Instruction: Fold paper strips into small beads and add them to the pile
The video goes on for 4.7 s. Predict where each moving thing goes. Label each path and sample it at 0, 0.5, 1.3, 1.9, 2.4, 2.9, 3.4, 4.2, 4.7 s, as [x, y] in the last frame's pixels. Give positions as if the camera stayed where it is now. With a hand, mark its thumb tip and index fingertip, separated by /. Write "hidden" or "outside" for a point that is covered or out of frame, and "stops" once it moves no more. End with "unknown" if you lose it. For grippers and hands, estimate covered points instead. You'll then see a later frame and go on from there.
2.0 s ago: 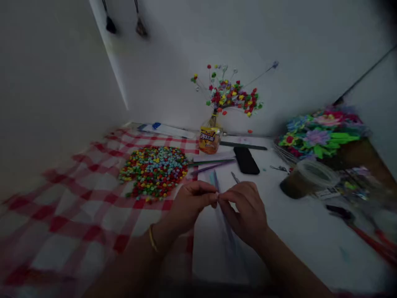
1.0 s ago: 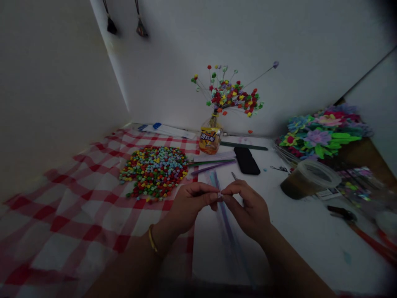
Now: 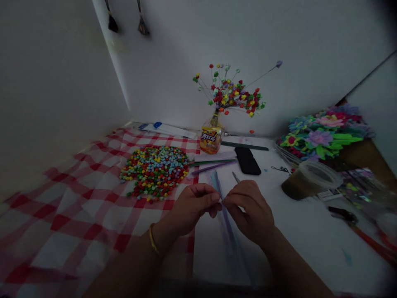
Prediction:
lavender paper strip: [228, 225] [228, 225] [228, 225] [228, 225] [225, 205] [208, 187] [207, 214] [201, 206] [222, 200]
left hand: [221, 195]/[217, 199] [221, 196]/[218, 200] [198, 172]/[196, 172] [178, 165]/[176, 157] [207, 177]/[207, 175] [210, 181]/[211, 180] [217, 201]/[218, 209] [216, 188]/[217, 195] [221, 201]/[224, 211]
right hand: [228, 202]/[225, 205] [226, 202]/[224, 205] [223, 199]/[228, 205] [221, 201]/[225, 206] [226, 193]/[228, 204] [211, 207]/[212, 217] [230, 190]/[221, 182] [215, 202]/[211, 206] [222, 191]/[226, 203]

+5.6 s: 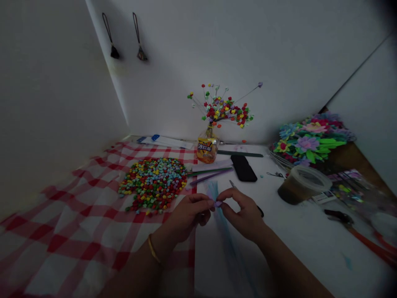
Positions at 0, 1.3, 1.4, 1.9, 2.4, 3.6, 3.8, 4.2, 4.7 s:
lavender paper strip: [217, 204] [213, 204] [215, 204] [215, 205] [215, 207] [220, 209] [212, 218] [217, 224] [218, 200]
left hand: [215, 202]/[213, 208] [213, 204]/[210, 203] [213, 206]/[211, 205] [214, 207]/[214, 205] [214, 207]/[214, 207] [221, 216]/[221, 213] [219, 208]/[215, 202] [218, 210]/[215, 208] [213, 202]/[211, 200]
right hand: [224, 205]/[219, 201] [223, 200]/[224, 200] [223, 203]/[222, 203] [218, 209]/[219, 206] [218, 210]/[222, 210] [227, 194]/[229, 197] [225, 199]/[227, 202] [222, 202]/[223, 205] [216, 205]/[217, 209]

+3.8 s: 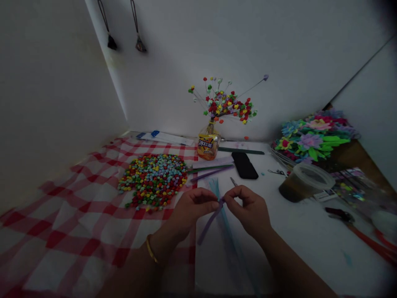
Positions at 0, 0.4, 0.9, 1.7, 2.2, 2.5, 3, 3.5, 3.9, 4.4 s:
lavender paper strip: [213, 215] [218, 222] [219, 197] [221, 208] [219, 209] [218, 208] [219, 202] [221, 209] [218, 206] [218, 204]
left hand: [220, 206]/[217, 199] [220, 208]/[216, 205] [215, 199]/[212, 197] [219, 204]/[215, 204] [217, 202]/[214, 201] [217, 202]/[214, 199] [216, 199]/[215, 201] [220, 203]/[215, 201] [216, 200]/[211, 197] [216, 202]/[217, 204]
right hand: [227, 197]/[228, 199] [224, 200]/[225, 202] [218, 202]/[219, 207] [220, 199]/[220, 200] [220, 199]/[220, 197] [219, 199]/[222, 196] [218, 204]/[219, 207] [221, 199]/[220, 203] [217, 200]/[218, 205] [221, 205]/[224, 208]

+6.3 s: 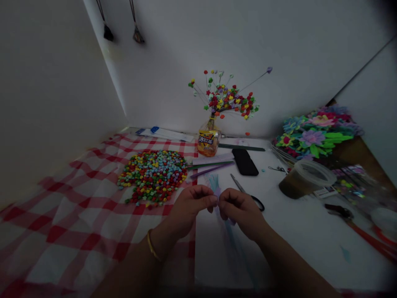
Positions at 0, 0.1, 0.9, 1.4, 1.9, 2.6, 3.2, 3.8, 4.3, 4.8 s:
lavender paper strip: [221, 206] [221, 205] [221, 209] [220, 201] [221, 208] [224, 216] [222, 214] [225, 218] [222, 209] [231, 210]
left hand: [218, 198]/[214, 199] [219, 199]/[215, 197] [221, 205]/[218, 208] [220, 203]/[217, 200] [219, 205]/[218, 204] [216, 201]/[217, 203] [217, 199]/[218, 201] [219, 203]/[219, 205] [214, 195]/[215, 200] [219, 203]/[219, 208]
right hand: [219, 204]/[222, 208] [220, 202]/[223, 207] [219, 207]/[225, 210] [220, 201]/[226, 206] [220, 199]/[223, 202] [221, 200]/[220, 199] [220, 204]/[217, 203] [220, 202]/[224, 204] [222, 195]/[223, 196] [223, 199]/[222, 200]

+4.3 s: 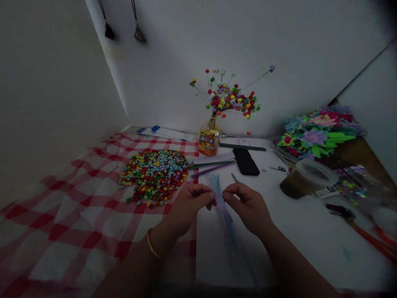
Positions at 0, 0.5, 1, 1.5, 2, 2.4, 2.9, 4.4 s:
lavender paper strip: [223, 209] [232, 209] [231, 215] [245, 209] [239, 197] [243, 195] [251, 194] [262, 203]
left hand: [215, 194]/[216, 199] [220, 203]/[220, 208] [224, 202]/[221, 199] [222, 201]/[219, 197] [219, 198]/[218, 197] [220, 198]/[218, 199] [221, 199]/[217, 200] [217, 196]/[214, 194]

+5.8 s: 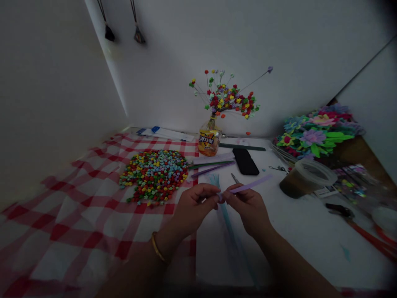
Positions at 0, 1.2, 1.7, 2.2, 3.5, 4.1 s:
lavender paper strip: [244, 188] [229, 214] [229, 214] [225, 215] [242, 184] [238, 184]
left hand: [220, 198]/[220, 192] [215, 198]/[215, 199] [215, 195]/[214, 197] [221, 199]/[219, 195] [223, 202]/[221, 200] [223, 201]/[219, 199]
right hand: [224, 193]/[225, 195] [226, 198]/[217, 199] [222, 198]/[221, 199] [222, 198]/[223, 199] [228, 194]/[228, 196] [222, 197]/[224, 198]

